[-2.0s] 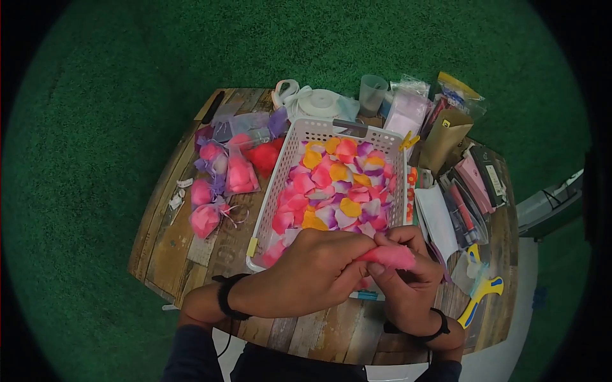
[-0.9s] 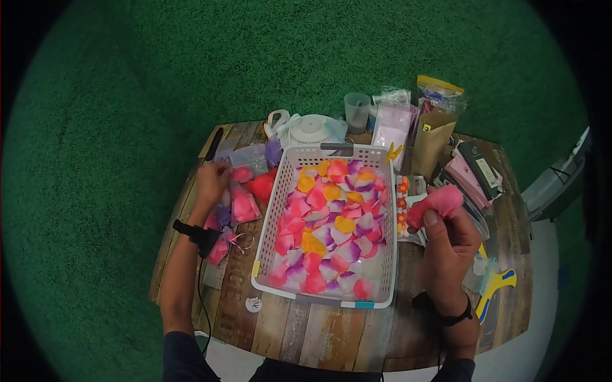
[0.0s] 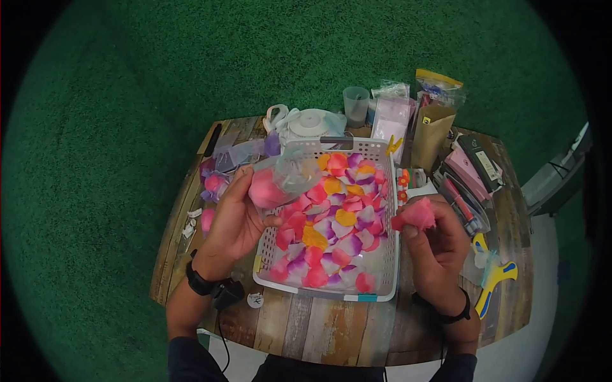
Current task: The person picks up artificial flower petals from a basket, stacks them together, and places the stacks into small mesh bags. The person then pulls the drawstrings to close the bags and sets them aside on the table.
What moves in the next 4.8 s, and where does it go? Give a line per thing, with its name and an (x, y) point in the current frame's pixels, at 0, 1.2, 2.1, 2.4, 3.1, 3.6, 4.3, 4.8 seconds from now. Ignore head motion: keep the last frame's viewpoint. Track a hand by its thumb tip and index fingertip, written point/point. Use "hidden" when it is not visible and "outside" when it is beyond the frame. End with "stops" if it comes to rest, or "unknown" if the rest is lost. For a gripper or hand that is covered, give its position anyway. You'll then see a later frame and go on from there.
stack of pink petals: (416, 215) (382, 244) (372, 309) (368, 323) (362, 315) (360, 326) (388, 250) (380, 256)
pale green mesh drawstring bag: (283, 180) (334, 237) (338, 281) (337, 298) (339, 291) (342, 301) (338, 255) (340, 255)
left hand: (248, 170)/(263, 167) (338, 268)/(334, 214) (328, 307)/(351, 251) (323, 322)/(356, 274) (323, 304)/(361, 258) (291, 259)/(358, 269) (347, 305)/(344, 230) (325, 231)/(345, 223)
right hand: (406, 227)/(409, 209) (396, 254)/(391, 234) (382, 303)/(384, 290) (381, 316)/(384, 307) (377, 312)/(385, 304) (372, 327)/(380, 307) (385, 268)/(389, 238) (393, 273)/(388, 249)

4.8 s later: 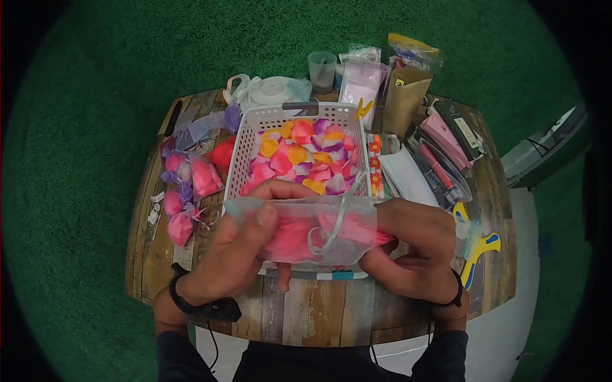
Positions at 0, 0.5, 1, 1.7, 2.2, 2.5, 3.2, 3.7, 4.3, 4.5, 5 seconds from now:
stack of pink petals: (352, 232) (353, 236) (328, 241) (346, 241) (349, 235) (354, 236) (336, 245) (329, 239) (321, 232) (328, 247) (344, 234)
pale green mesh drawstring bag: (306, 231) (308, 243) (309, 252) (322, 247) (328, 247) (332, 247) (327, 257) (348, 251) (321, 234) (331, 246) (341, 230)
left hand: (278, 206)/(308, 194) (325, 290)/(322, 218) (328, 301)/(331, 230) (329, 300)/(332, 203) (329, 289)/(329, 217) (326, 287)/(329, 219) (337, 293)/(343, 219) (317, 263)/(348, 236) (336, 278)/(362, 280) (360, 303)/(376, 307) (333, 285)/(319, 274)
right hand: (369, 251)/(361, 223) (366, 252)/(361, 225) (363, 244)/(364, 231) (372, 235)/(366, 218) (380, 244)/(369, 216) (382, 247)/(369, 217) (372, 248)/(361, 238) (363, 247)/(360, 235) (353, 257)/(353, 235) (365, 258)/(377, 218) (366, 275)/(365, 251)

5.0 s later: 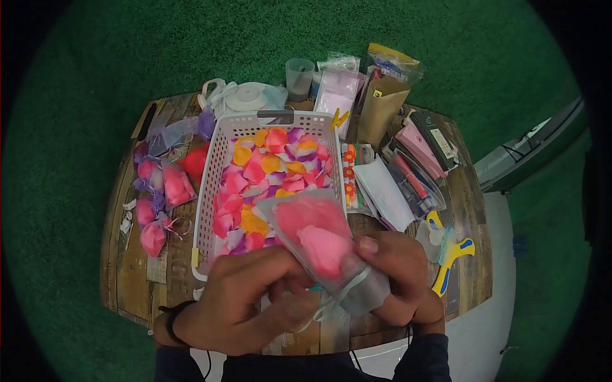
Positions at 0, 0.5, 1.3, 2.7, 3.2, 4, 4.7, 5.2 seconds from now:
stack of pink petals: (323, 250) (311, 243) (313, 235) (321, 250) (323, 239) (323, 247) (322, 254) (310, 255)
pale green mesh drawstring bag: (320, 246) (309, 246) (311, 237) (315, 244) (323, 246) (339, 292) (326, 255) (317, 261)
left hand: (316, 304)/(300, 291) (335, 296)/(329, 291) (286, 229)/(296, 250) (300, 257)/(296, 171) (335, 307)/(317, 196) (317, 298)/(334, 295) (328, 287)/(309, 201) (329, 298)/(326, 250)
right hand: (345, 288)/(344, 267) (345, 258)/(346, 233) (338, 264)/(342, 248) (324, 265)/(330, 235) (334, 240)/(350, 245) (324, 283)/(302, 246) (331, 267)/(324, 232) (319, 265)/(311, 237)

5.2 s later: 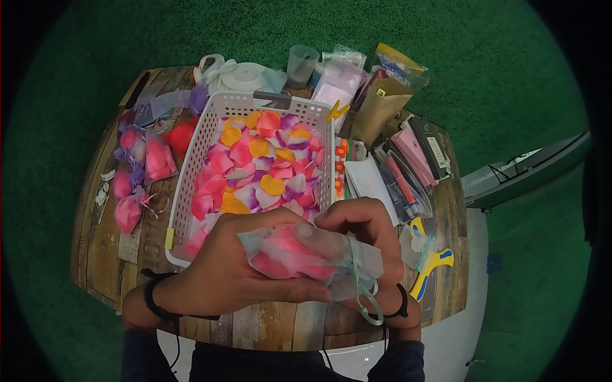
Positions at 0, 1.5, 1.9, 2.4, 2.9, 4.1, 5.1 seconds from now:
stack of pink petals: (301, 248) (314, 229) (306, 217) (306, 226) (309, 233) (305, 231) (280, 240)
pale green mesh drawstring bag: (308, 256) (317, 242) (312, 235) (314, 246) (310, 252) (316, 244) (297, 253)
left hand: (320, 298)/(319, 244) (311, 279)/(312, 210) (316, 283)/(314, 214) (315, 313)/(325, 230) (316, 321)/(329, 239) (314, 292)/(321, 228) (318, 290)/(313, 250)
right hand: (308, 261)/(306, 229) (315, 258)/(317, 218) (337, 247)/(335, 209) (337, 253)/(358, 229) (330, 274)/(331, 239) (314, 252)/(315, 230) (295, 272)/(292, 239)

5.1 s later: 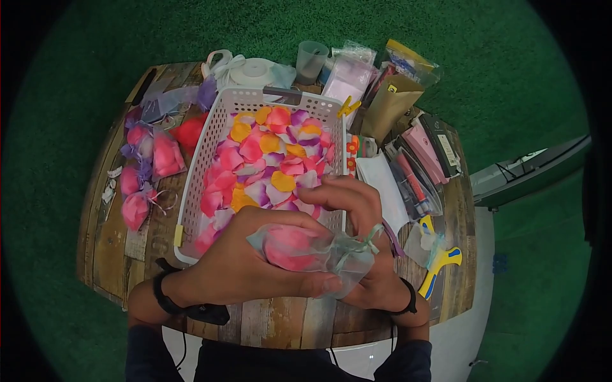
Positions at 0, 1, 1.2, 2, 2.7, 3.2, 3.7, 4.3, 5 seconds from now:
stack of pink petals: (294, 239) (299, 233) (302, 232) (315, 238) (333, 218) (335, 206) (325, 220) (309, 245) hidden
pale green mesh drawstring bag: (312, 252) (321, 244) (323, 245) (329, 250) (334, 232) (336, 220) (337, 240) (322, 254) (319, 265)
left hand: (333, 290)/(328, 249) (325, 298)/(330, 201) (330, 293)/(325, 200) (334, 295)/(330, 207) (324, 276)/(331, 245) (318, 237)/(326, 220) (323, 250)/(329, 230) (331, 297)/(326, 232) (333, 307)/(332, 265)
right hand: (309, 271)/(307, 237) (317, 249)/(313, 201) (316, 251)/(320, 198) (315, 263)/(314, 203) (322, 246)/(328, 207) (340, 229)/(341, 197) (328, 250)/(338, 215) (306, 264)/(305, 221) (304, 261)/(310, 214)

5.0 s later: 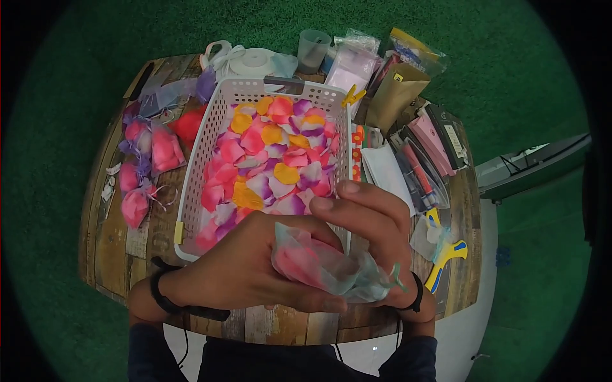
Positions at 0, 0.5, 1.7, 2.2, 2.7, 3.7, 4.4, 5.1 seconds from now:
pale green mesh drawstring bag: (327, 265) (320, 237) (344, 262) (328, 281) (294, 238) (308, 232) (314, 150) (321, 266)
left hand: (342, 309)/(340, 263) (321, 239)/(321, 222) (332, 280)/(338, 201) (347, 268)/(340, 247) (296, 187)/(318, 205) (315, 246)/(329, 211) (279, 175)/(295, 161) (311, 273)/(318, 265)
right hand: (310, 260)/(317, 210) (331, 254)/(333, 198) (377, 201)/(357, 205) (370, 182)/(359, 195) (357, 174)/(350, 182) (363, 223)/(355, 218) (353, 238)/(347, 238) (333, 245)/(335, 240)

